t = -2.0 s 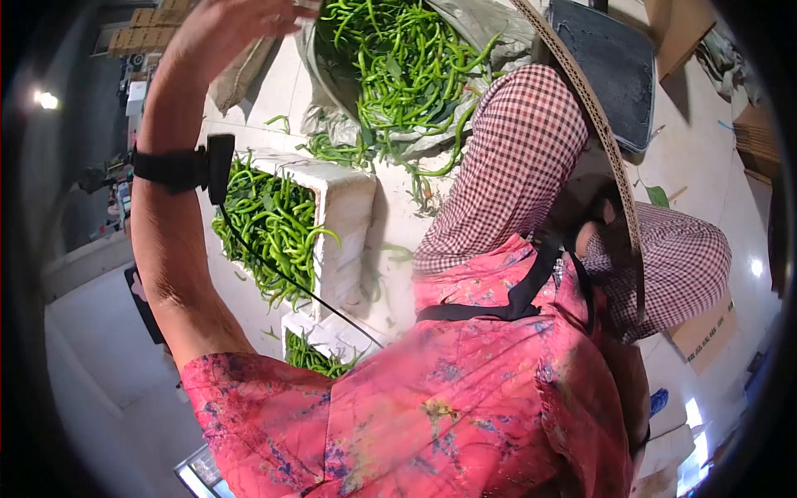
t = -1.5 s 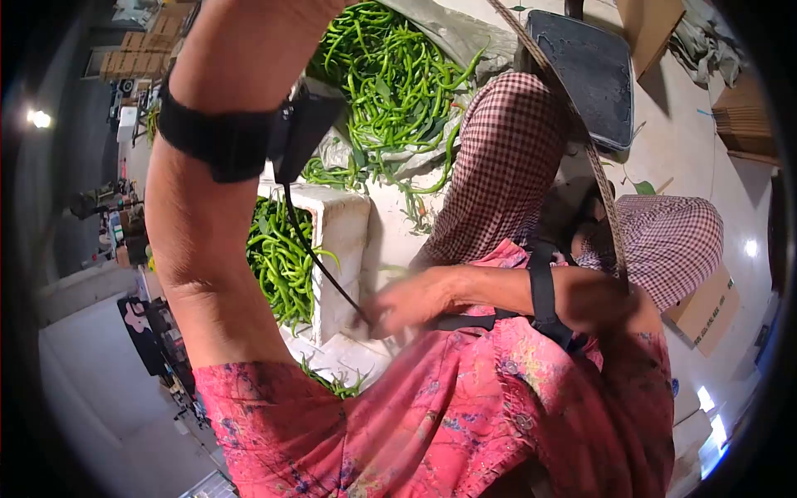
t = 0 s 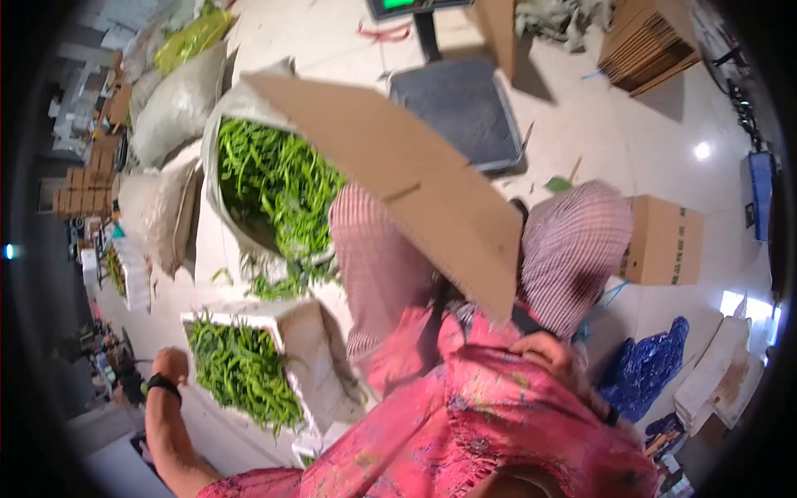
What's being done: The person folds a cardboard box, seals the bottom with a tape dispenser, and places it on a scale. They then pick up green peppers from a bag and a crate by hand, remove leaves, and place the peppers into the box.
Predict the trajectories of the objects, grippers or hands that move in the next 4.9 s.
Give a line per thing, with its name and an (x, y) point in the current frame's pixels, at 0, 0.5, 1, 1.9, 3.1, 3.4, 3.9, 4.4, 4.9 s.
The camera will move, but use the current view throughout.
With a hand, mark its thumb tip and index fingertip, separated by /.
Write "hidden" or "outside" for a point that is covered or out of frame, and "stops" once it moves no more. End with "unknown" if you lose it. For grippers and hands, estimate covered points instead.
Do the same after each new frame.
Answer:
brown cardboard box: (398, 174) (398, 174) (398, 174) (393, 120) (440, 91) (440, 80) (433, 113) (437, 107) (476, 108)
left hand: (180, 379)/(179, 374) (141, 265)/(142, 267) (336, 228)/(333, 227) (289, 40)/(268, 38) (297, 148)/(347, 96) (349, 125)/(311, 89) (360, 110)/(343, 88) (359, 61)/(359, 48) (366, 60)/(363, 51)
right hand: (523, 357)/(514, 349) (504, 324)/(490, 313) (520, 356)/(526, 332) (511, 215)/(501, 152) (499, 111)/(491, 75) (508, 92)/(496, 67) (522, 139)/(510, 75) (528, 98)/(529, 57) (547, 74)/(543, 56)

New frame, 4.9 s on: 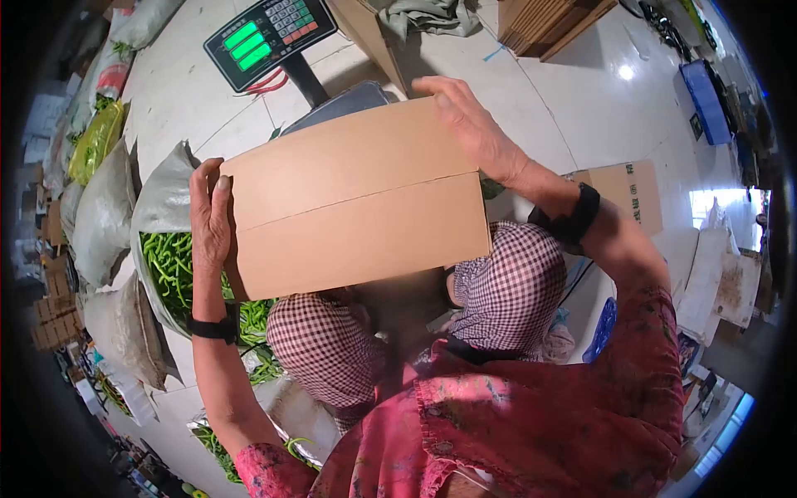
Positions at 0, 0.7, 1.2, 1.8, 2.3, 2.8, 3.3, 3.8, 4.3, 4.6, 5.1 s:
brown cardboard box: (355, 197) (356, 191) (355, 196) (354, 198) (305, 218) (229, 228) stops
yellow tape dispenser: hidden (548, 260) (544, 265) (517, 119) (158, 227) (188, 243) (228, 214) (209, 238) (224, 231) (246, 232) (239, 232)
green pepper: hidden hidden hidden (429, 72) (255, 158) (260, 176) (203, 306) hidden hidden hidden hidden
left hand: (224, 179)/(220, 163) (223, 169)/(223, 161) (220, 170)/(218, 161) (222, 171)/(218, 162) (221, 176)/(213, 167) (239, 188)/(232, 167) (211, 324)/(218, 318) (233, 227)/(267, 224) (258, 211)/(279, 221) (277, 211)/(294, 217) (269, 212)/(279, 222)
right hand: (430, 121)/(421, 89) (522, 185)/(520, 167) (522, 282)/(517, 268) (569, 159)/(529, 77) (314, 194)/(310, 125) (343, 209)/(314, 135) (368, 203)/(352, 140) (359, 219)/(320, 143) (370, 213)/(325, 148) (380, 213)/(340, 162) (374, 218)/(337, 159)

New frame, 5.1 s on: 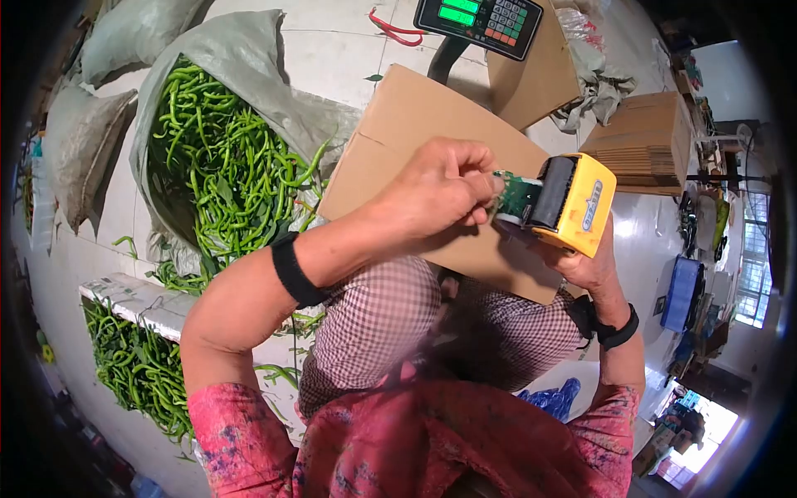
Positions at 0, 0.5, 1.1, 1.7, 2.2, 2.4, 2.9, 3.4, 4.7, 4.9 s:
brown cardboard box: (430, 156) (430, 156) (430, 156) (430, 156) (430, 156) (365, 165) (393, 179) (360, 162) (598, 213) (606, 227)
yellow tape dispenser: (563, 204) (504, 177) (489, 180) (472, 172) (445, 166) (451, 169) (456, 185) (465, 177) (609, 252) (607, 270)
left hand: (503, 183)/(496, 195) (393, 133)/(387, 147) (247, 104)/(240, 117) (281, 119)/(278, 129) (354, 145)/(347, 149) (351, 146)/(347, 147) (339, 176)/(338, 175) (349, 137)/(347, 131) (417, 97)/(397, 52) (421, 93)/(401, 51)
right hand: (536, 243)/(552, 188) (503, 234)/(533, 168) (503, 238)/(529, 174) (499, 221)/(517, 168) (478, 212)/(496, 163) (488, 215)/(500, 161) (491, 225)/(500, 170) (496, 220)/(506, 170) (607, 278)/(618, 245) (605, 291)/(618, 263)

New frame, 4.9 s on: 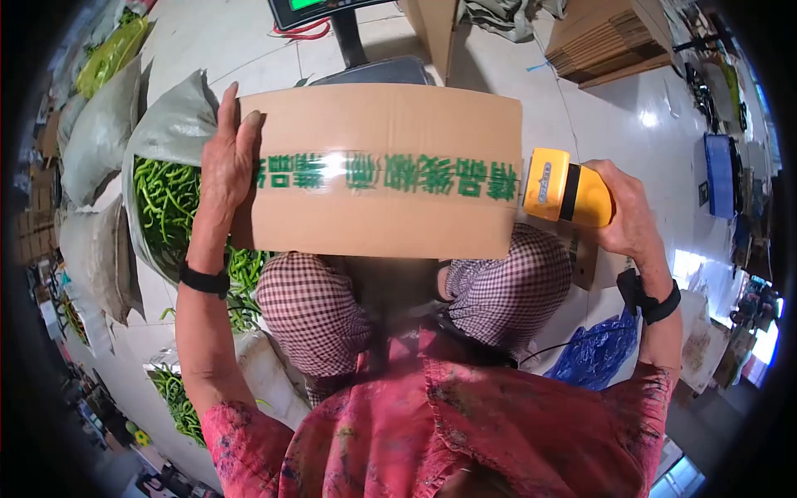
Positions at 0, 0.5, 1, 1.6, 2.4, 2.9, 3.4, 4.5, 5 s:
brown cardboard box: (380, 172) (395, 163) (404, 167) (396, 173) (417, 140) (381, 174) (402, 162) (352, 193) (357, 167)
yellow tape dispenser: (567, 190) (544, 178) (528, 191) (512, 198) (510, 184) (510, 184) (510, 184) (510, 184) hidden
left hand: (255, 114)/(233, 86) (253, 110)/(236, 84) (253, 111)/(235, 84) (242, 111)/(232, 87) (239, 105)/(233, 93) (255, 229)/(266, 219) (223, 214)/(242, 202) (288, 183)/(288, 151) (289, 170)/(280, 148)
right hand: (581, 217)/(583, 175) (546, 202)/(551, 166) (551, 211)/(553, 188) (509, 203)/(510, 190) (498, 122)/(481, 107) (467, 145)/(461, 138) (508, 128)/(494, 124) (436, 123)/(439, 114) (446, 116)/(429, 127)

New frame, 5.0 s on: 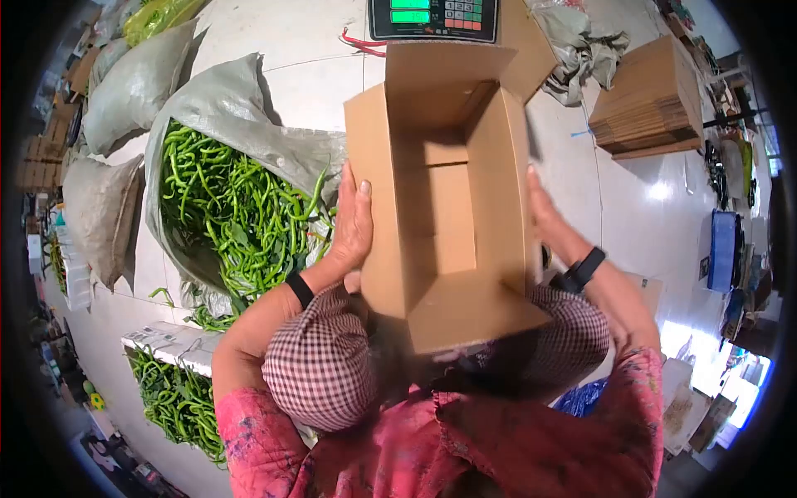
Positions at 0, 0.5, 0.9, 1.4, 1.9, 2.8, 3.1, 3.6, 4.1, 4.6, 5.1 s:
brown cardboard box: (442, 199) (435, 186) (399, 255) stops
small bunch of green peppers: hidden hidden hidden (275, 323) (289, 344) (297, 371) (286, 391) (294, 364) (255, 381) (315, 403) (315, 403)
long green pepper: hidden hidden hidden hidden hidden (260, 360) (242, 379) (227, 416) (221, 399) (257, 470) outside
left hand: (371, 184)/(357, 158) (383, 176)/(375, 158) (277, 336)/(276, 329) (308, 336)/(300, 326) (278, 346)/(281, 342) (259, 377)/(267, 373) (240, 408)/(250, 398) (231, 452)/(247, 436) (214, 455)/(217, 443) (192, 466)/(164, 456) (242, 456)/(237, 453)
right hand: (523, 170)/(501, 176) (528, 158)/(519, 163) (565, 210)/(555, 193) (396, 348)/(381, 317) (438, 317)/(434, 296) (394, 312)/(395, 296) (361, 303)/(361, 293) (203, 401)/(209, 380) (197, 370)/(202, 365) (196, 438)/(201, 432) (258, 476)/(272, 474)

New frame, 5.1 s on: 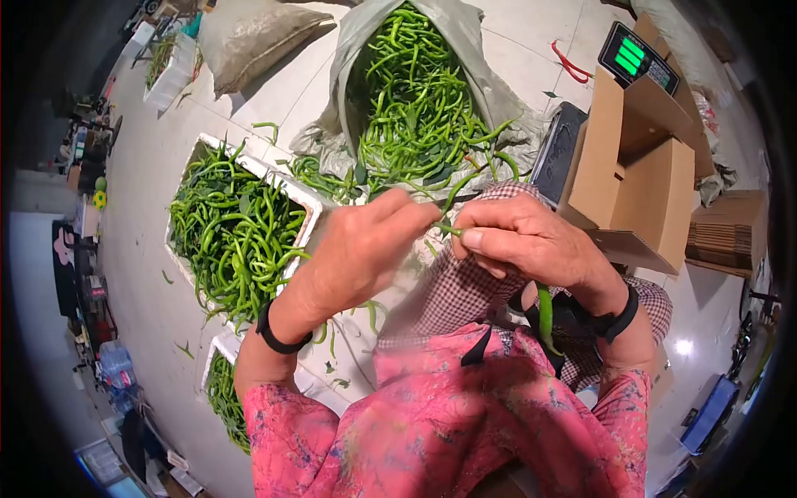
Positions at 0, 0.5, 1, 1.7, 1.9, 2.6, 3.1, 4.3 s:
long green pepper: (543, 299) (583, 277) hidden hidden hidden hidden hidden hidden
woven sack of green peppers: (413, 100) (413, 100) (413, 100) (413, 100) (413, 100) (413, 100) (416, 86) (422, 115)
left hand: (411, 233)/(431, 215) (354, 219)/(380, 190) (332, 192)/(333, 173) (406, 143)/(404, 124) (412, 143)/(409, 124) (401, 66)/(403, 52) (347, 66)/(352, 57) (392, 61)/(378, 49)
right hand: (470, 239)/(466, 257) (526, 211)/(516, 217) (615, 148)/(613, 133) (508, 174)/(513, 161) (493, 233)/(495, 223) (464, 98)/(472, 85) (492, 99)/(486, 92) (467, 120)/(471, 121)

